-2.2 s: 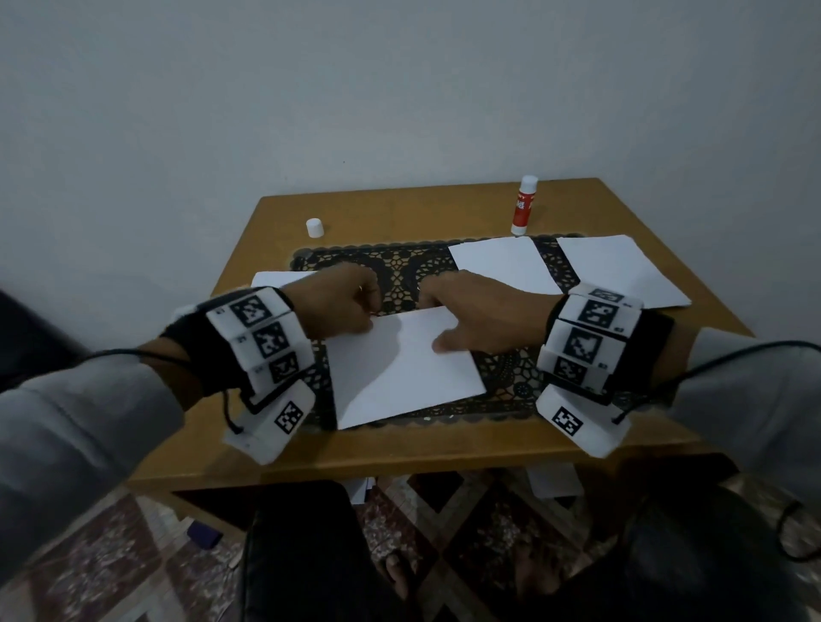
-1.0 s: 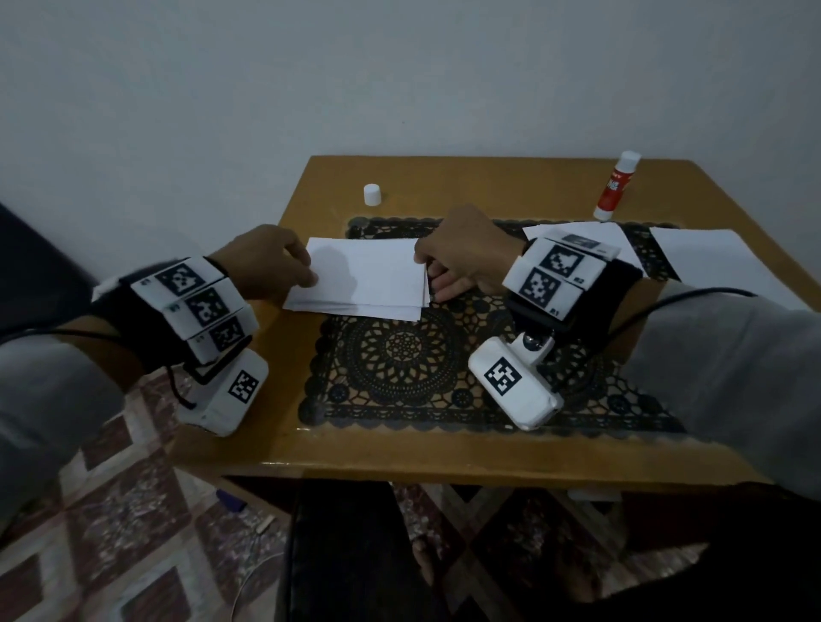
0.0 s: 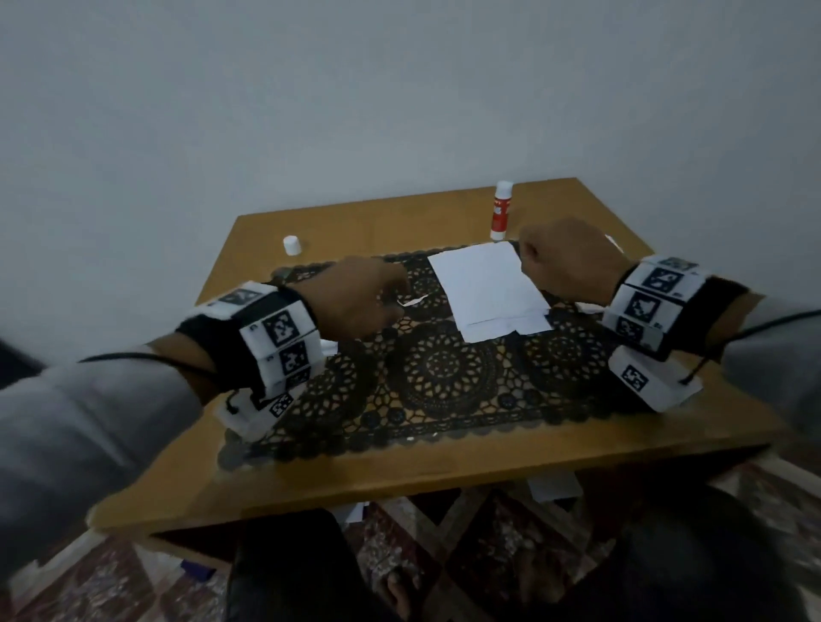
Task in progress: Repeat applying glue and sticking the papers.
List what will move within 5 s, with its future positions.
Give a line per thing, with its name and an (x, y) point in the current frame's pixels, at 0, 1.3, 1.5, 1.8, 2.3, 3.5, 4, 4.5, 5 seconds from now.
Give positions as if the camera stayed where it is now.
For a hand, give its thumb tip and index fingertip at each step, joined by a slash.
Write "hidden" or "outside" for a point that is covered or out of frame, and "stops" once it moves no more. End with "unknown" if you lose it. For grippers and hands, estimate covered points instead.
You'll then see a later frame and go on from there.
red and white glue stick: (500, 212) (500, 212) (500, 212) (499, 211) (498, 193) (331, 329) (359, 319) (424, 309) (440, 300)
white paper sheet: (488, 283) (418, 354) (384, 372) (389, 371) (390, 379) stops
left hand: (404, 303)/(408, 289) (338, 356)/(365, 367) (296, 368)/(327, 383) (309, 369)/(331, 384) (304, 378)/(333, 388) (388, 469)/(402, 390) (392, 465)/(405, 386) (396, 411)/(411, 365) (391, 407)/(422, 347)
right hand: (526, 249)/(533, 256) (545, 258)/(552, 271) (524, 250)/(531, 232) (489, 234)/(505, 232) (492, 212)/(500, 210) (313, 348)/(324, 324) (343, 332)/(356, 315) (406, 320)/(421, 307) (421, 308)/(444, 299)

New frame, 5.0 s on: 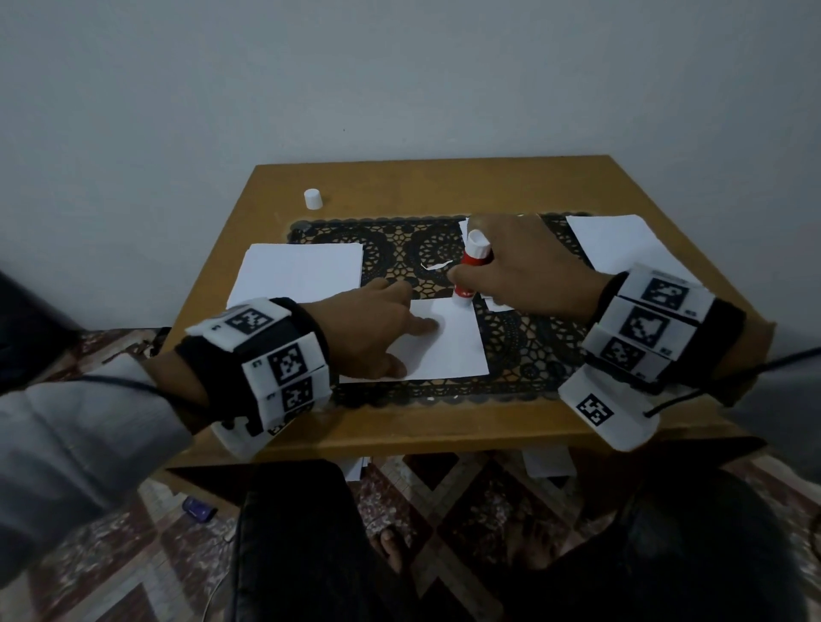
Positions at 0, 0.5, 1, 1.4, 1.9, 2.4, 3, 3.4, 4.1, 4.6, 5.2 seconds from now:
red and white glue stick: (471, 264) (461, 279) (476, 324) (502, 303) (516, 276) (461, 270) (449, 287) (456, 336) (513, 315) (516, 307) (526, 289)
white paper sheet: (419, 340) (419, 340) (419, 340) (415, 337) (411, 307) (418, 353) (417, 356) (417, 356) (419, 353) (419, 355) (413, 309)
left hand: (413, 367)/(446, 311) (415, 367)/(446, 316) (418, 361)/(444, 321) (412, 356)/(414, 293) (408, 292)/(427, 235) (414, 347)/(403, 292) (426, 354)/(434, 304) (427, 356)/(435, 309) (422, 354)/(417, 294) (418, 341)/(408, 289) (399, 274)/(374, 254)
right hand: (452, 269)/(476, 263) (446, 277)/(460, 267) (452, 328)/(465, 310) (476, 304)/(497, 298) (494, 268)/(514, 267) (437, 266)/(463, 261) (428, 282)/(448, 275) (431, 332)/(446, 320) (487, 302)/(510, 305) (490, 288)/(512, 296) (502, 273)/(524, 279)

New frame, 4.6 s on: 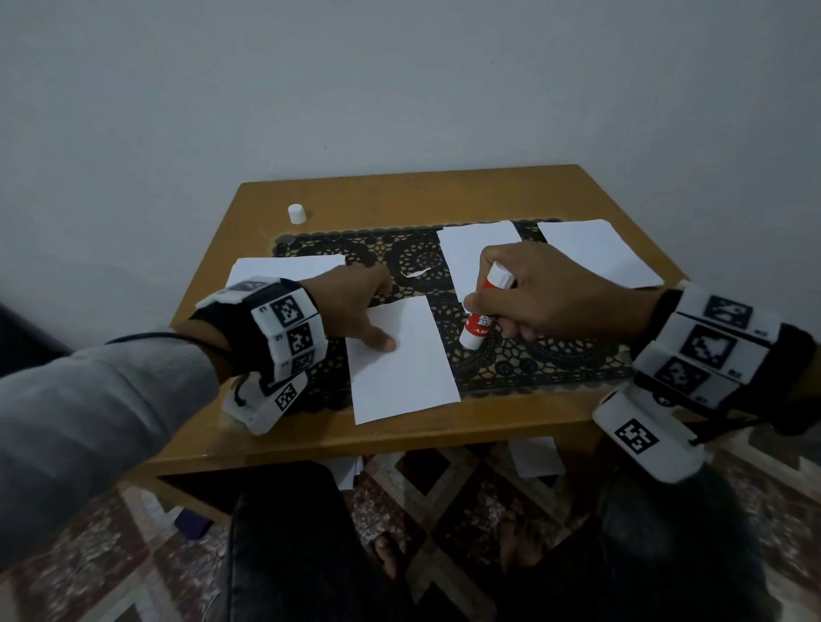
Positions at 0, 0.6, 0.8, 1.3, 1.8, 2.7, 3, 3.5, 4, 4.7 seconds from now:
red and white glue stick: (485, 307) (499, 289) (471, 287) (454, 269) (444, 273) (470, 327) (525, 201) (525, 183) stops
white paper sheet: (400, 358) (393, 314) (383, 338) (394, 327) (400, 340) (405, 345) stops
left hand: (399, 344)/(388, 296) (378, 281)/(354, 263) (359, 317)/(319, 268) (349, 308)/(332, 309) (392, 326)/(406, 298) (413, 342)/(430, 311) (416, 371)/(430, 312) (410, 356)/(435, 305) (402, 345)/(427, 311) (408, 363)/(422, 326)
right hand: (461, 290)/(482, 297) (471, 276)/(492, 281) (446, 274)/(468, 278) (435, 261)/(457, 261) (424, 267)/(442, 261) (449, 325)/(468, 322) (527, 219)/(531, 203) (519, 201)/(537, 185) (550, 192)/(565, 182) (590, 274)/(590, 278)

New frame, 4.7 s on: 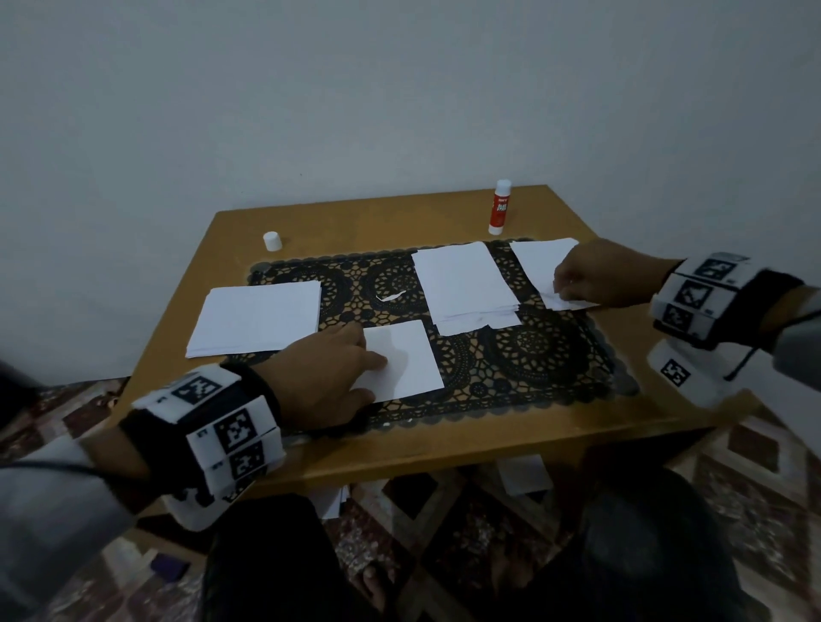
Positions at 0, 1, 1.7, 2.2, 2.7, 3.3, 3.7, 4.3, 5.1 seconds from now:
white paper sheet: (557, 271) (486, 245) (357, 335) (362, 350) (365, 363) stops
left hand: (382, 389)/(397, 351) (339, 318)/(349, 281) (299, 318)/(289, 315) (306, 356)/(291, 358) (311, 366)/(297, 364) (322, 372)/(313, 340) (336, 405)/(355, 357) (340, 404)/(345, 346) (375, 380)/(368, 335)
right hand: (559, 292)/(559, 296) (500, 211)/(508, 220) (423, 329)/(432, 334) (424, 343)/(433, 349) (425, 344)/(438, 352) (424, 349)/(437, 343) (367, 404)/(382, 333) (361, 392)/(377, 325) (394, 390)/(381, 337)

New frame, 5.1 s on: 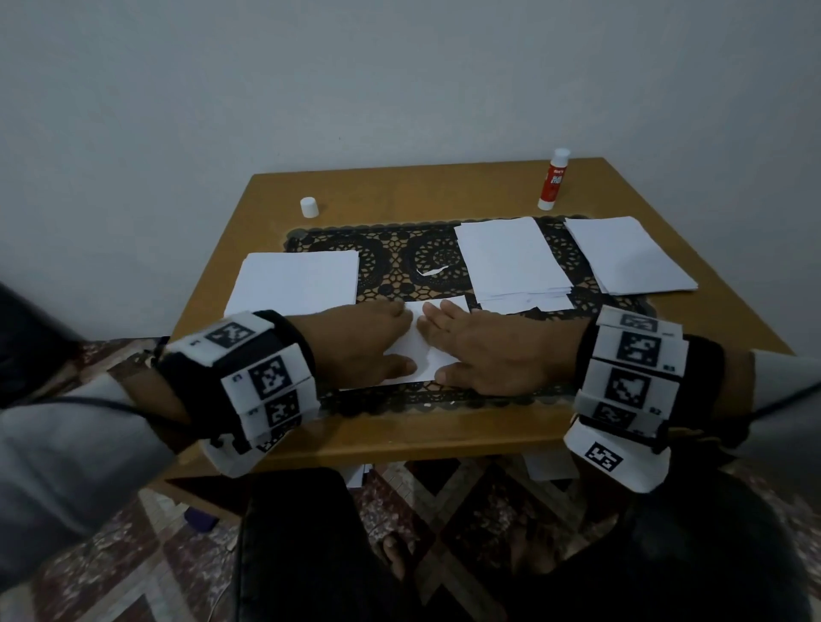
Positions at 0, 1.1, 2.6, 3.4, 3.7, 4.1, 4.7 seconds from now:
white paper sheet: (410, 341) (410, 341) (403, 316) (289, 282) (290, 286) (296, 285) (294, 264)
left hand: (416, 358)/(409, 310) (392, 361)/(381, 307) (365, 292)/(369, 284) (252, 294)/(240, 265) (259, 295)/(256, 277) (271, 282)/(262, 267) (512, 273)/(510, 248)
right hand: (435, 370)/(422, 313) (417, 452)/(408, 361) (462, 302)/(473, 291) (343, 282)/(362, 295) (343, 283)/(359, 283) (387, 266)/(386, 261) (547, 227)/(555, 232)

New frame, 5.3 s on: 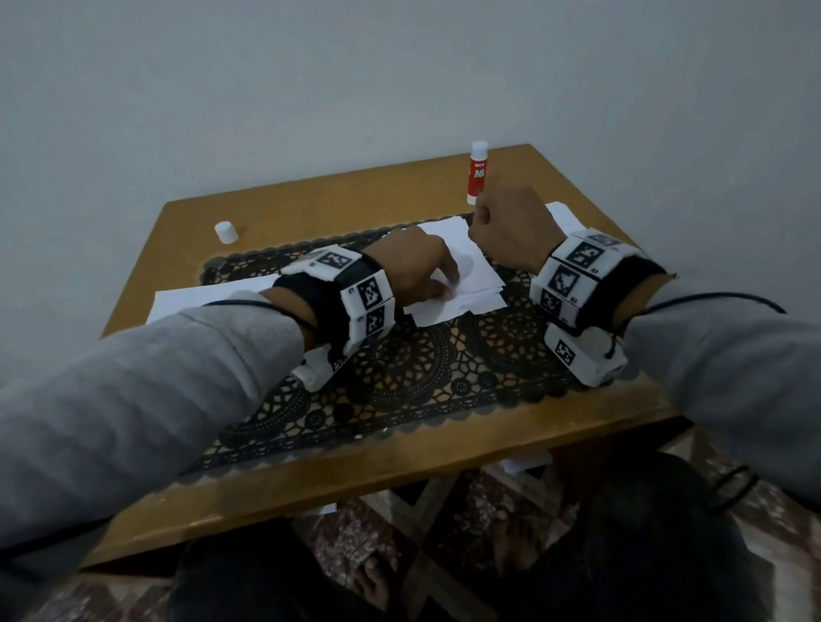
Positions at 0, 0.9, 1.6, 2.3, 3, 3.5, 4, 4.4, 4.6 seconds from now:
red and white glue stick: (477, 173) (477, 173) (477, 173) (477, 173) (453, 153) (295, 297) (267, 323) (302, 317) (321, 312)
white paper sheet: (452, 262) (443, 253) (316, 293) (345, 378) (347, 378) (339, 380) stops
left hand: (453, 290)/(458, 278) (438, 277)/(427, 274) (260, 307)/(268, 239) (302, 389)/(304, 342) (302, 395)/(311, 344) (303, 451)/(326, 379) (303, 454)/(324, 389) (314, 447)/(326, 393) (323, 428)/(329, 389)
right hand: (477, 221)/(483, 224) (483, 216)/(490, 214) (491, 212)/(497, 216) (479, 193)/(486, 199) (446, 172)/(458, 170) (279, 314)/(302, 300) (259, 334)/(286, 324) (288, 326)/(309, 309) (303, 322)/(325, 301)

